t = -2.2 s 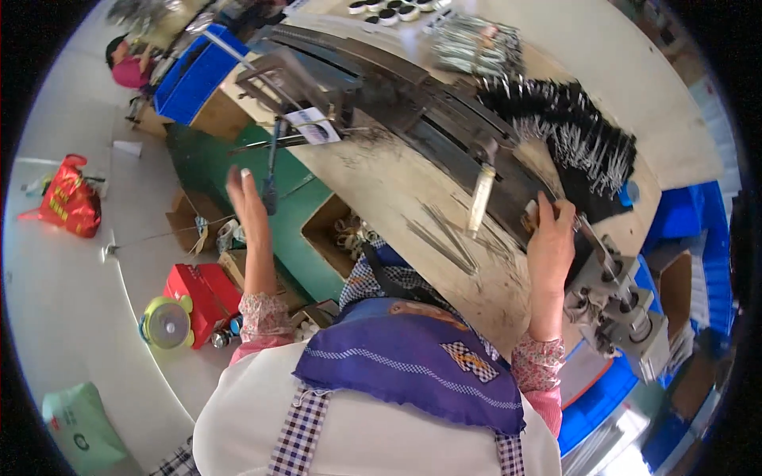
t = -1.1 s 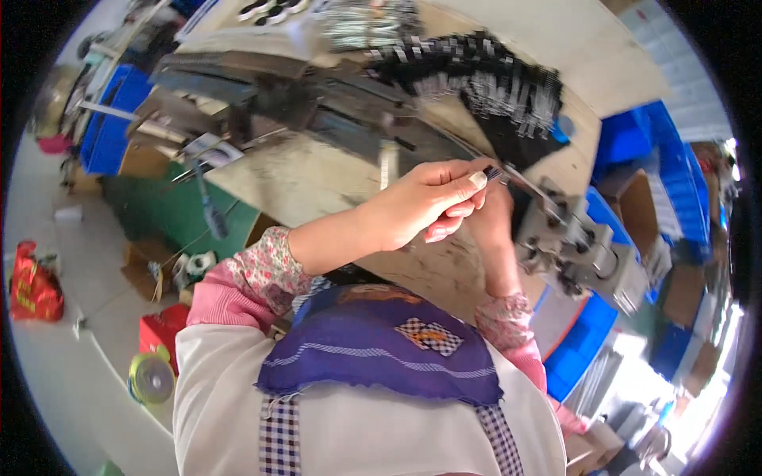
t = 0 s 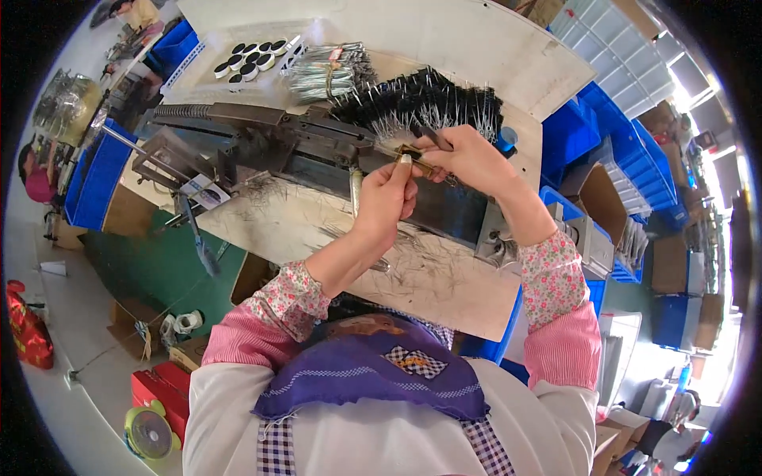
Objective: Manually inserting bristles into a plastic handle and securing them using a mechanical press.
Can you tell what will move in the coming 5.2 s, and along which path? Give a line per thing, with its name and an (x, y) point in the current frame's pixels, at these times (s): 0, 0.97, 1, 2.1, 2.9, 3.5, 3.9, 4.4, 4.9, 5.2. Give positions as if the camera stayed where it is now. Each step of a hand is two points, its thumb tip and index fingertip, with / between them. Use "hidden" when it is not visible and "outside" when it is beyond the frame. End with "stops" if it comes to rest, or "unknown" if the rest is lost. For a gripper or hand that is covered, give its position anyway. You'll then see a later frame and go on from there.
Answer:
yellow bristle holder: (413, 156) (397, 158) (398, 159) (400, 152) (399, 154) (396, 151) (399, 156) (415, 195) stops
small flat metal plate: (431, 136) (411, 144) (417, 143) (410, 131) (405, 142) (408, 147) (415, 205) (419, 254) (469, 262) hidden
blue-handled lever: (207, 258) (207, 258) (207, 258) (207, 258) (207, 258) (207, 258) (207, 258) (207, 258) (178, 270) (201, 261)
left hand: (407, 162)/(419, 175) (353, 151)/(413, 152) (353, 152)/(412, 153) (349, 144)/(410, 151) (353, 143)/(411, 148) (344, 145)/(399, 155) (364, 144)/(394, 154) (364, 252)/(386, 229) (190, 267)/(158, 262) (364, 253)/(341, 188)
right hand: (426, 154)/(419, 152) (435, 154)/(430, 144) (435, 154)/(431, 145) (431, 141)/(429, 134) (425, 148)/(425, 141) (424, 161)/(426, 153) (430, 182)/(424, 162) (418, 259)/(421, 250) (456, 251)/(457, 249) (504, 217)/(502, 213)

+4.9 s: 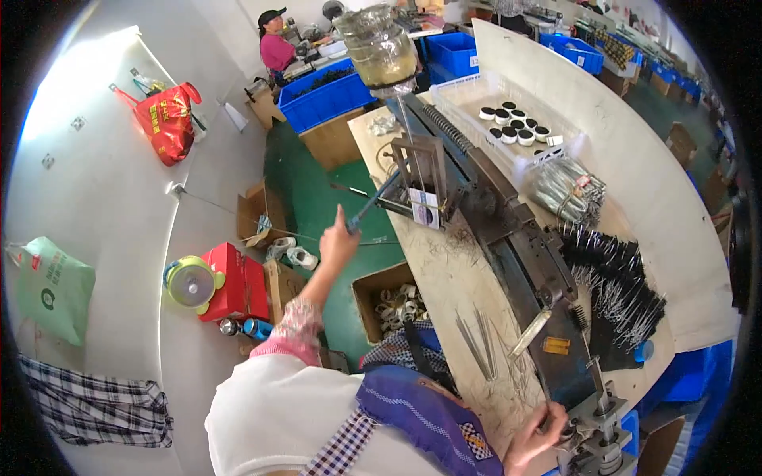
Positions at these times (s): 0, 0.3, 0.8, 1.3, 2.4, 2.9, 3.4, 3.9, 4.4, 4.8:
yellow bristle holder: (556, 346) (556, 346) (556, 346) (556, 346) (556, 346) (556, 346) (556, 346) (559, 342) (546, 373) (529, 405)
small flat metal plate: (544, 422) hidden hidden hidden (593, 333) (585, 301) (586, 306) (573, 345) (582, 333) (590, 323)
white-handled clamp lever: (531, 332) (531, 332) (549, 326) (502, 253) (502, 253) (502, 253) (533, 313) stops
blue-handled lever: (351, 227) (381, 245) stops
wire brush stem: hidden hidden hidden hidden (580, 312) (565, 281) (567, 291) (574, 323) stops
tuft of black bristles: hidden hidden hidden hidden hidden hidden hidden hidden (592, 366) (583, 314)
left hand: (360, 234)/(340, 206) (504, 358)/(532, 303) (538, 339)/(535, 352) (472, 229)/(471, 245) (571, 307)/(574, 307) (514, 261)/(507, 296) (533, 323)/(539, 312) (454, 224)/(460, 239) (577, 353)/(564, 369) (579, 322)/(572, 339)
right hand: (545, 407)/(547, 407) (596, 412)/(598, 409) (602, 355)/(607, 337) (574, 369)/(577, 352) (588, 334)/(593, 328) (572, 296)/(575, 296) (576, 298)/(581, 294) (572, 344)/(578, 345) (556, 370)/(561, 367) (551, 412)/(555, 408)

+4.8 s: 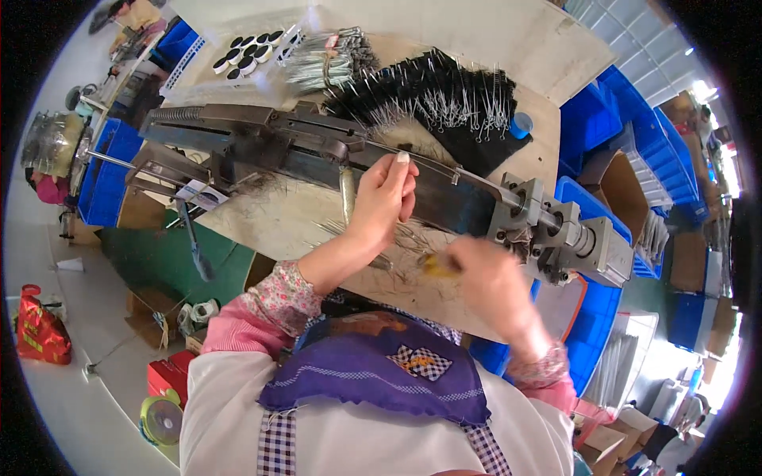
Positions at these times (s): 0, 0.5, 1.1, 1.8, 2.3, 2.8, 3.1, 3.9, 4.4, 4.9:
yellow bristle holder: (436, 264) (405, 147) (394, 147) (386, 151) (383, 137) (387, 148) (391, 150) (397, 147) (385, 143) (421, 199)
small flat metal plate: (426, 146) (419, 125) (453, 103) (392, 146) (380, 149) (395, 142) (397, 134) (405, 128) (417, 210) (423, 267)
tuft of black bristles: (405, 148) (402, 144) (399, 152) (383, 150) (383, 149) (384, 148) (389, 147) (395, 145) (381, 147) (402, 151)
left hand: (408, 157)/(416, 176) (406, 154)/(418, 171) (349, 133)/(414, 140) (350, 151)/(402, 145) (346, 144)/(402, 142) (336, 146)/(393, 143) (338, 145)/(395, 144) (344, 146)/(397, 144) (340, 148)/(393, 151) (402, 199)/(424, 199)
right hand: (464, 251)/(464, 245) (421, 149)/(423, 152) (458, 138)/(439, 118) (418, 150)/(415, 141) (411, 153)/(401, 143) (417, 145)/(413, 136) (419, 142)/(413, 135) (427, 131)/(423, 121) (415, 184)/(413, 140) (430, 268)/(435, 252)

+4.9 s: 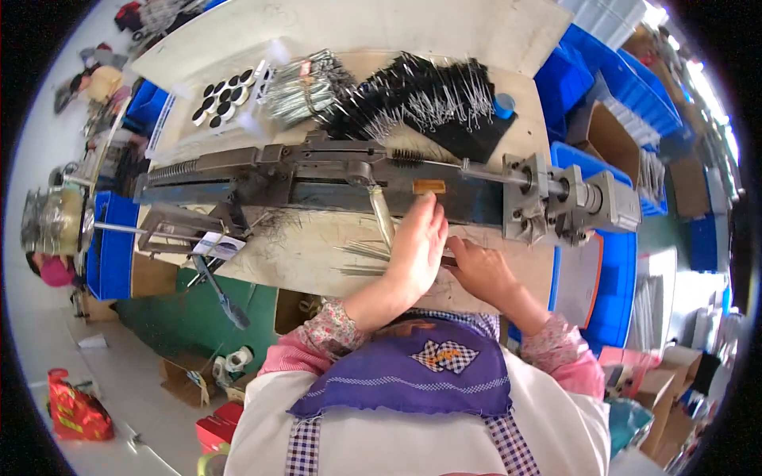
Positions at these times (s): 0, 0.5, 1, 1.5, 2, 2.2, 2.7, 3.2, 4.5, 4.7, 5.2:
yellow bristle holder: (429, 187) (429, 187) (429, 187) (429, 187) (429, 187) (429, 187) (429, 187) (429, 187) (432, 194) (434, 195) (432, 167)
small flat metal plate: (448, 259) (461, 247) hidden hidden hidden (363, 112) (462, 113) (407, 152) (437, 182) (442, 184) (436, 165)
white-handled clamp lever: (382, 215) (382, 215) (382, 215) (392, 201) (360, 208) stops
blue-handled lever: (235, 313) (210, 312) (236, 305) stops
wire brush stem: (423, 161) (423, 161) (423, 161) (422, 155) (404, 169) hidden hidden hidden hidden hidden hidden
wire brush stem: hidden hidden hidden hidden (233, 236) (308, 217) (452, 190) (363, 145) (413, 154) stops
tuft of black bristles: (407, 157) (407, 157) (407, 157) (405, 156) (394, 169) hidden hidden hidden hidden hidden hidden
left hand: (414, 199)/(433, 194) (216, 306)/(179, 304) (418, 292)/(387, 230) (405, 208)/(421, 219) (248, 247)/(263, 243) (351, 284)/(367, 294) (436, 204)/(433, 214) (345, 168)/(352, 167) (265, 260)/(261, 258) (260, 217)/(280, 220) (423, 179)/(429, 203)
right hand: (455, 259)/(455, 242) (448, 251)/(456, 243) (472, 235)/(472, 231) (462, 159)/(450, 146) (444, 178)/(445, 177) (383, 127)/(390, 132) (443, 138)/(451, 124) (393, 149)/(393, 142) (446, 187)/(447, 177) (447, 190)/(448, 178) (437, 195)/(438, 183)

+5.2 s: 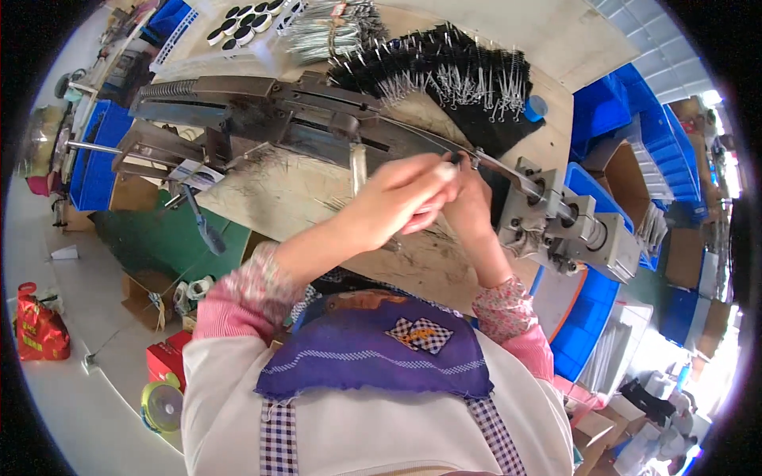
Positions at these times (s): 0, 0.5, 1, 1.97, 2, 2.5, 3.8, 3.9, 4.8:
yellow bristle holder: (445, 151) (454, 111) (432, 133) (406, 129) (406, 128) (407, 125) (401, 123) (396, 119) (442, 173)
small flat metal plate: (449, 150) (449, 125) (448, 94) (424, 126) (422, 126) (405, 116) (412, 116) (414, 133) (420, 219)
tuft of black bristles: (455, 158) (407, 119) (413, 114) (415, 135) (414, 135) (409, 123) (405, 125) (400, 124) (424, 129)
left hand: (433, 163)/(431, 190) (413, 132)/(423, 147) (411, 129)/(437, 148) (349, 122)/(417, 134) (351, 121)/(418, 129) (361, 112)/(425, 113) (346, 113)/(410, 119) (346, 110)/(409, 119) (314, 251)/(318, 213)
right hand: (440, 180)/(444, 169) (471, 120)/(463, 109) (433, 119)/(430, 121) (443, 127)/(441, 121) (440, 126)/(438, 120) (427, 120)/(424, 113) (432, 128)/(434, 118) (429, 138)/(426, 125) (424, 227)/(431, 220)

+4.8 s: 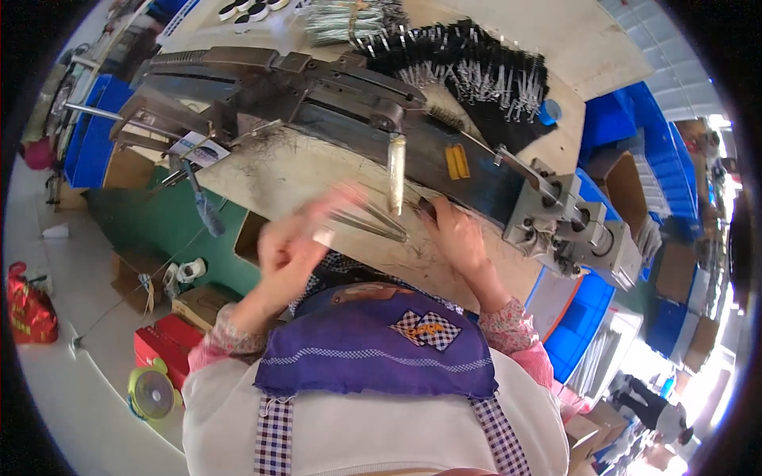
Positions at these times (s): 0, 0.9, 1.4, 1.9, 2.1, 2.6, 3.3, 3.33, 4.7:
small flat metal plate: (426, 208) (455, 215) (461, 134) (463, 135) (463, 135) (465, 136) (434, 97) (434, 99) hidden
white-handled clamp lever: (396, 174) (396, 174) (386, 119) (306, 127) (306, 127) (306, 127) (316, 115) (315, 115) (376, 159)
wire brush stem: (458, 129) (458, 129) (441, 111) (382, 69) (378, 71) hidden hidden hidden hidden
wire brush stem: hidden hidden hidden hidden (363, 202) (449, 131) (404, 96) (404, 98) (449, 121)
tuft of black bristles: (445, 118) (445, 118) (436, 104) (372, 68) (368, 67) hidden hidden hidden hidden
left hand: (322, 232)/(331, 192) (425, 254)/(428, 227) (399, 143)/(405, 168) (371, 233)/(379, 243) (389, 230)/(395, 236) (441, 151)/(429, 151) (304, 77)/(341, 108) (304, 79)/(343, 109) (253, 128)/(273, 135)
right hand: (430, 218)/(437, 211) (475, 187)/(468, 175) (477, 141)/(472, 128) (416, 92)/(418, 91) (415, 91)/(419, 87) (465, 150)/(471, 137) (416, 102)/(420, 96) (416, 104)/(420, 98) (467, 157)/(475, 148)

